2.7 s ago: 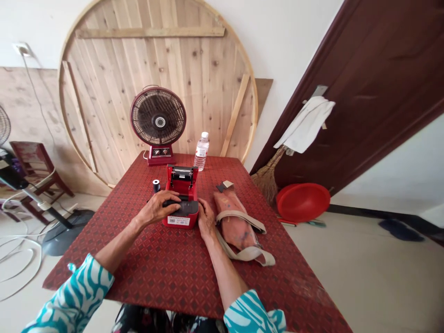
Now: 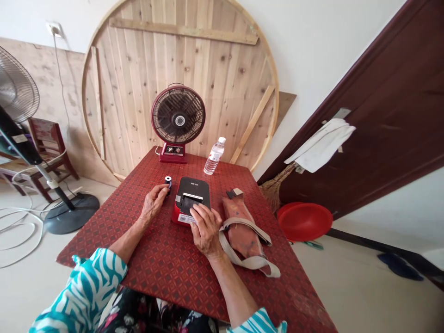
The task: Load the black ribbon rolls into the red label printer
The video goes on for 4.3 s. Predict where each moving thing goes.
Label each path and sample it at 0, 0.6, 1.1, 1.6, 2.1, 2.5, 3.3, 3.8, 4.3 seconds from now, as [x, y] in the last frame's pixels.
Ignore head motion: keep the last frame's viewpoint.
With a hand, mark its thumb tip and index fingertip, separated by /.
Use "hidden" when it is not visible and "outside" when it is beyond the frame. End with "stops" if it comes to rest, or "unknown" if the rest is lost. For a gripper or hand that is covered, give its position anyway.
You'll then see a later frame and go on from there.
black ribbon roll: [196, 193] [196, 193] [196, 193] [196, 193] [196, 193] [200, 192] [205, 188] [149, 154] [165, 173]
left hand: [167, 190]/[169, 186] [180, 196]/[176, 194] [178, 197]/[173, 199] [178, 198]/[171, 199] [181, 189]/[178, 187] [191, 195]/[197, 194] [198, 194]/[201, 187] [149, 153]/[145, 151] [165, 177]/[164, 171]
right hand: [194, 221]/[190, 209] [194, 221]/[190, 211] [192, 223]/[186, 213] [220, 214]/[217, 200] [216, 209]/[211, 201] [214, 207]/[208, 200] stops

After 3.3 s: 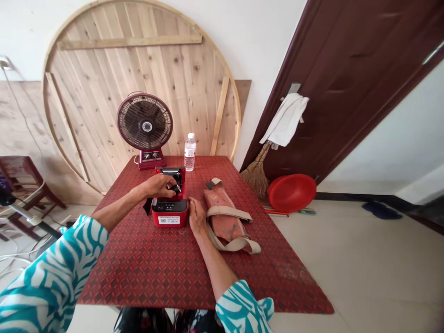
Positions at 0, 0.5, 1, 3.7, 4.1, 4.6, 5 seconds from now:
black ribbon roll: [173, 188] [118, 168] [142, 183] hidden [143, 184] stops
black ribbon roll: [147, 189] [147, 189] [147, 189] [136, 186] [167, 192] [170, 197] [172, 197]
left hand: [173, 194]/[176, 187] [119, 167]/[116, 166] [145, 185]/[144, 180] [145, 184]/[151, 177] [169, 193]/[175, 187] [169, 199]/[177, 199] [171, 200]/[174, 200]

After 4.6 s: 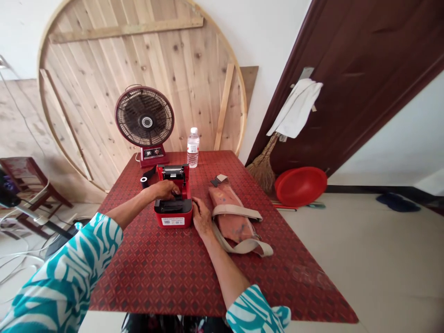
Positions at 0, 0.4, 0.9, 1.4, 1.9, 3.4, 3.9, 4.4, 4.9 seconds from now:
left hand: [172, 199]/[180, 198] [174, 201]/[177, 200] [171, 208]/[171, 209] [173, 214]/[168, 199] [174, 214]/[160, 190] [171, 216]/[162, 193] [168, 214]/[161, 193] [161, 216]/[161, 197] [150, 201]/[151, 191]
right hand: [194, 203]/[188, 199] [194, 203]/[188, 199] [196, 201]/[192, 196] [192, 166]/[189, 162] [192, 199]/[184, 191] [181, 214]/[174, 203] [180, 213]/[175, 200] [181, 215]/[176, 203] [171, 223]/[166, 212]

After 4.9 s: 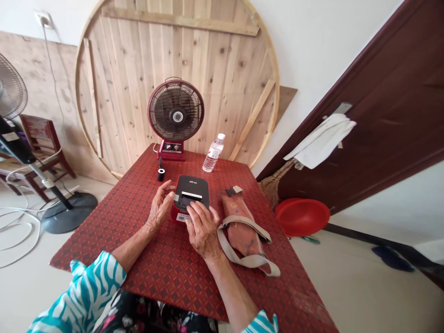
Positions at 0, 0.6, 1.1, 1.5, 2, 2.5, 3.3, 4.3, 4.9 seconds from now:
black ribbon roll: [196, 194] [196, 194] [196, 194] [196, 194] [196, 194] [196, 194] [196, 194] [199, 192] [168, 176]
left hand: [172, 193]/[172, 183] [175, 196]/[172, 183] [175, 197]/[174, 183] [175, 197]/[174, 183] [175, 197]/[173, 184] [176, 196]/[173, 185] [175, 196]/[173, 187] [190, 195]/[194, 192] [161, 174]/[162, 167]
right hand: [188, 219]/[186, 208] [187, 223]/[184, 211] [187, 225]/[183, 213] [186, 226]/[181, 215] [187, 226]/[181, 216] [188, 227]/[182, 215] [217, 215]/[214, 203] [214, 209]/[208, 200] [214, 210]/[209, 202]

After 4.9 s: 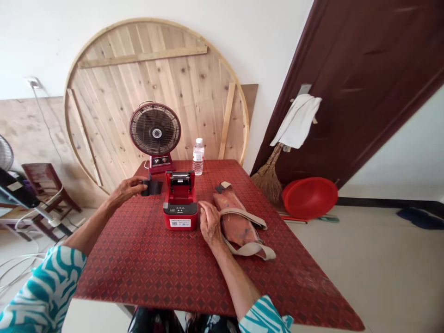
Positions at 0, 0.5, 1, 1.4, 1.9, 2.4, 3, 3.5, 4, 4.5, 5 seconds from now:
black ribbon roll: [153, 188] [153, 188] [153, 188] [152, 186] [154, 196] [163, 203] [181, 196] [179, 199] stops
black ribbon roll: [146, 188] [140, 202] stops
left hand: [147, 188]/[148, 182] [142, 205]/[141, 200] [157, 189]/[150, 187] [153, 187]/[150, 183] [147, 196]/[153, 188] [160, 200]/[166, 194] [186, 196]/[186, 192] [183, 202]/[186, 199] [176, 204]/[178, 198] [182, 220]/[184, 210] [181, 221]/[183, 210]
right hand: [203, 210]/[198, 203] [202, 210]/[197, 204] [202, 209]/[197, 204] [202, 209]/[197, 203] [203, 209]/[198, 203] [204, 210]/[198, 204] [202, 208]/[196, 202] [202, 209]/[195, 203] [202, 209]/[195, 204] [204, 211]/[198, 206] [201, 177]/[198, 172]

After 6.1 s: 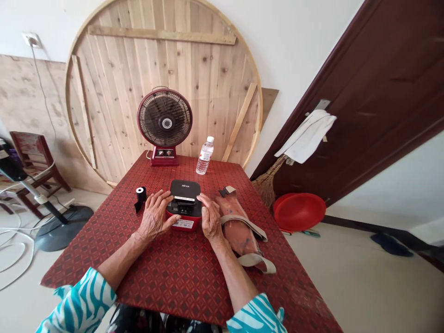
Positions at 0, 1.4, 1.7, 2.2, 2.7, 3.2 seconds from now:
left hand: [178, 215]/[174, 198] [169, 204]/[168, 196] [170, 203]/[168, 195] [184, 196]/[188, 195] [188, 200]/[188, 197] [184, 199]/[191, 196]

